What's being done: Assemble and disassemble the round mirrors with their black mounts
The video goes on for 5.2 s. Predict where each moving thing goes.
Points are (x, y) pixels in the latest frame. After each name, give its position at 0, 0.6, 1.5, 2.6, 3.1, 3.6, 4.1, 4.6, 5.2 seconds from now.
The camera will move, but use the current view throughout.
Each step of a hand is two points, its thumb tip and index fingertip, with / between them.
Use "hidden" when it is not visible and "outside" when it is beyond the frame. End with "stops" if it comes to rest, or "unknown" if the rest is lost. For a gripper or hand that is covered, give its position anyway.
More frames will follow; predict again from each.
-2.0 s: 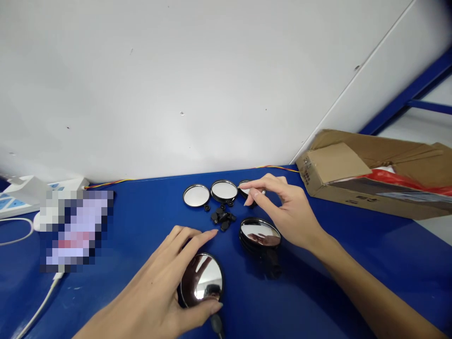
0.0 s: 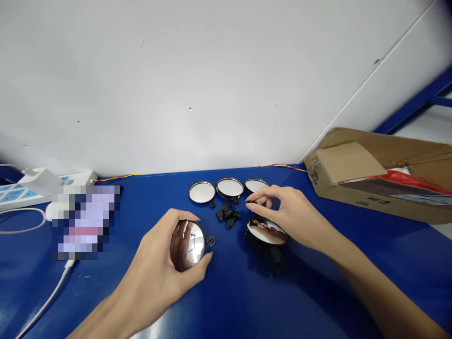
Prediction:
round black-rimmed mirror: (187, 247) (194, 247) (260, 176) (258, 185) stops
round black-rimmed mirror: (267, 231) (267, 231) (267, 231) (267, 231) (265, 231) (246, 244) (215, 266) (214, 264) (196, 250)
small black plastic mount: hidden hidden hidden hidden hidden hidden (254, 278) (252, 267) (243, 222)
left hand: (208, 250)/(197, 226) (216, 254)/(205, 215) (191, 227)/(193, 211) (194, 228)/(195, 215) (196, 233)/(197, 216) (199, 240)/(203, 215) (199, 262)/(228, 249) (201, 264)/(229, 248) (209, 255)/(221, 248)
right hand: (248, 204)/(248, 206) (232, 258)/(217, 241) (271, 183)/(268, 185) (261, 201)/(273, 207) (247, 243)/(263, 221) unknown

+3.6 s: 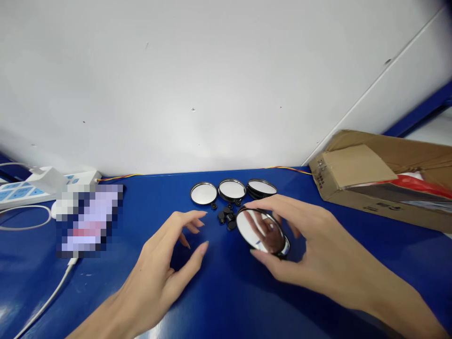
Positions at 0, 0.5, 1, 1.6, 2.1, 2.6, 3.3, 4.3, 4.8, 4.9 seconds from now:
round black-rimmed mirror: (247, 248) (215, 269) (214, 267) (196, 252) (201, 260) (207, 264) (208, 265) (209, 267) stops
small black plastic mount: hidden (254, 284) (254, 272) (244, 225) (237, 220) hidden hidden hidden hidden hidden
left hand: (200, 242)/(204, 216) (199, 264)/(229, 253) (201, 266)/(229, 252) (209, 257)/(222, 251) (210, 263)/(225, 258) (211, 267)/(226, 261) (211, 267)/(227, 261) (212, 269)/(228, 263) stops

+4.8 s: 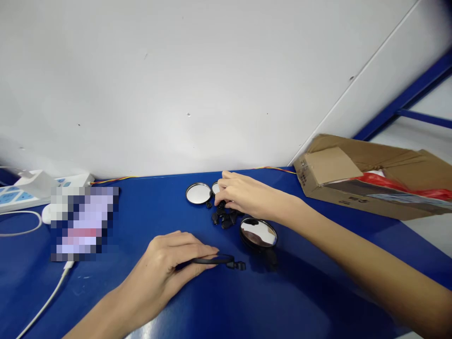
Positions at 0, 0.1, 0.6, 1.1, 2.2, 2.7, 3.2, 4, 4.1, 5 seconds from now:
round black-rimmed mirror: (208, 260) (208, 260) (207, 258) (196, 242) (197, 192) (201, 191) stops
round black-rimmed mirror: (258, 232) (258, 232) (258, 232) (258, 232) (258, 232) (258, 232) (258, 232) (260, 231) (261, 232) (223, 257)
left hand: (211, 262)/(227, 255) (211, 262)/(226, 256) (211, 262)/(228, 256) (206, 244)/(216, 238) (189, 219)/(180, 197) (200, 236)/(201, 221) (203, 242)/(206, 227) (204, 246)/(211, 231) (205, 246)/(211, 231) (222, 257)/(211, 212)
right hand: (227, 202)/(221, 208) (228, 201)/(222, 209) (231, 197)/(230, 208) (234, 197)/(218, 204) (206, 202)/(202, 200) (244, 198)/(240, 203) (239, 208)/(239, 216) (246, 241)/(246, 218) (248, 249)/(249, 216) (223, 287)/(215, 240)

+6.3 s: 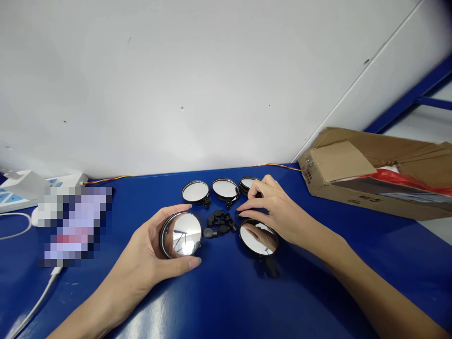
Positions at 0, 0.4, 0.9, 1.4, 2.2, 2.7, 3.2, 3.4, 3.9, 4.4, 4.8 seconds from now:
round black-rimmed mirror: (181, 235) (179, 234) (180, 238) (178, 240) (182, 244) (188, 259) (180, 296) (180, 266) (183, 262) (179, 257) (177, 255)
small black plastic mount: (210, 233) (207, 231) (211, 235) (213, 236) (215, 238) (217, 266) (233, 317) (229, 279) (223, 229) (216, 226) hidden
left hand: (203, 266)/(190, 208) (201, 261)/(188, 207) (204, 266)/(184, 211) (203, 265)/(181, 213) (206, 263)/(185, 215) (205, 268)/(205, 236) (191, 316)/(198, 294) (193, 283)/(200, 247) (202, 270)/(196, 238) (202, 264)/(192, 234) (198, 269)/(189, 224)
right hand: (241, 211)/(238, 215) (241, 211)/(238, 212) (238, 213)/(231, 210) (227, 241)/(214, 230) (232, 236)/(229, 244) (205, 274)/(220, 265) (220, 330)/(235, 334) (235, 233)/(238, 257) (216, 235)/(218, 234) (222, 234)/(208, 236) (215, 263)/(195, 256)

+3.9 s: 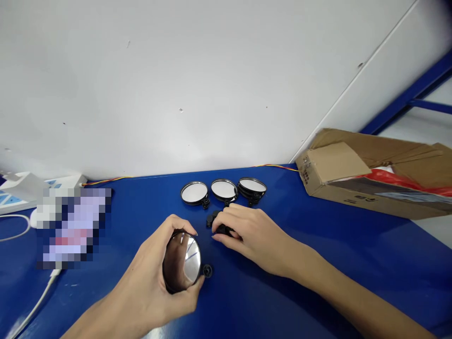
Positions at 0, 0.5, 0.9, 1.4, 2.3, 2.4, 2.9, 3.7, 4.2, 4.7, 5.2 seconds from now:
round black-rimmed mirror: (182, 262) (178, 257) (177, 255) (217, 181) (223, 187) stops
round black-rimmed mirror: (256, 238) (256, 238) (256, 238) (256, 238) (256, 238) (256, 238) (255, 234) (214, 258) (174, 230) (174, 236) (180, 247)
small black plastic mount: (267, 266) (267, 266) (267, 266) (267, 266) (267, 266) (267, 266) hidden hidden (202, 242) (201, 254) (208, 258)
left hand: (200, 270)/(194, 239) (200, 264)/(191, 234) (197, 269)/(188, 224) (194, 240)/(186, 209) (199, 244)/(199, 254) (202, 248)/(194, 263) (201, 255)/(186, 266) (208, 251)/(213, 240) (192, 230)/(185, 212) (201, 258)/(185, 209) (199, 254)/(192, 221)
right hand: (215, 235)/(216, 234) (221, 235)/(207, 237) (213, 262)/(194, 256) (232, 198)/(221, 191) (224, 201)/(224, 192) (228, 198)/(227, 191) (235, 235)/(256, 220) (201, 293)/(200, 232) (230, 217)/(224, 218) (224, 239)/(223, 235) (201, 272)/(210, 256)

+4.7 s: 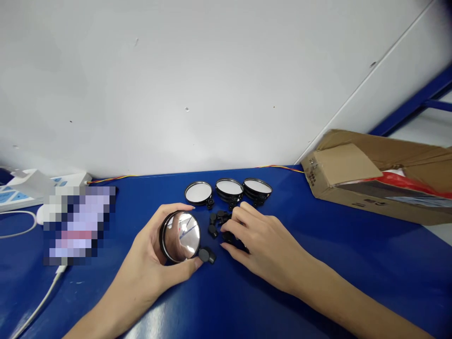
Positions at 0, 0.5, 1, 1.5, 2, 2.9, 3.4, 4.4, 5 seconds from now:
round black-rimmed mirror: (180, 236) (187, 247) (190, 269) (177, 279) (178, 238) (196, 244) (202, 239) (198, 191) (198, 190)
small black plastic mount: (206, 255) (213, 259) (211, 289) (223, 298) (225, 224) hidden hidden hidden hidden
left hand: (207, 260)/(191, 209) (204, 255)/(198, 221) (182, 288)/(209, 257) (172, 296)/(199, 262) (194, 244)/(186, 215) (203, 258)/(196, 205) (204, 260)/(203, 213) (187, 228)/(188, 227) (188, 230)/(190, 229)
right hand: (229, 240)/(228, 237) (207, 274)/(215, 257) (214, 292)/(220, 294) (222, 308)/(227, 302) (224, 228)/(222, 225) (215, 267)/(202, 261) (231, 261)/(212, 250) (215, 200)/(210, 203) (241, 222)/(242, 217)

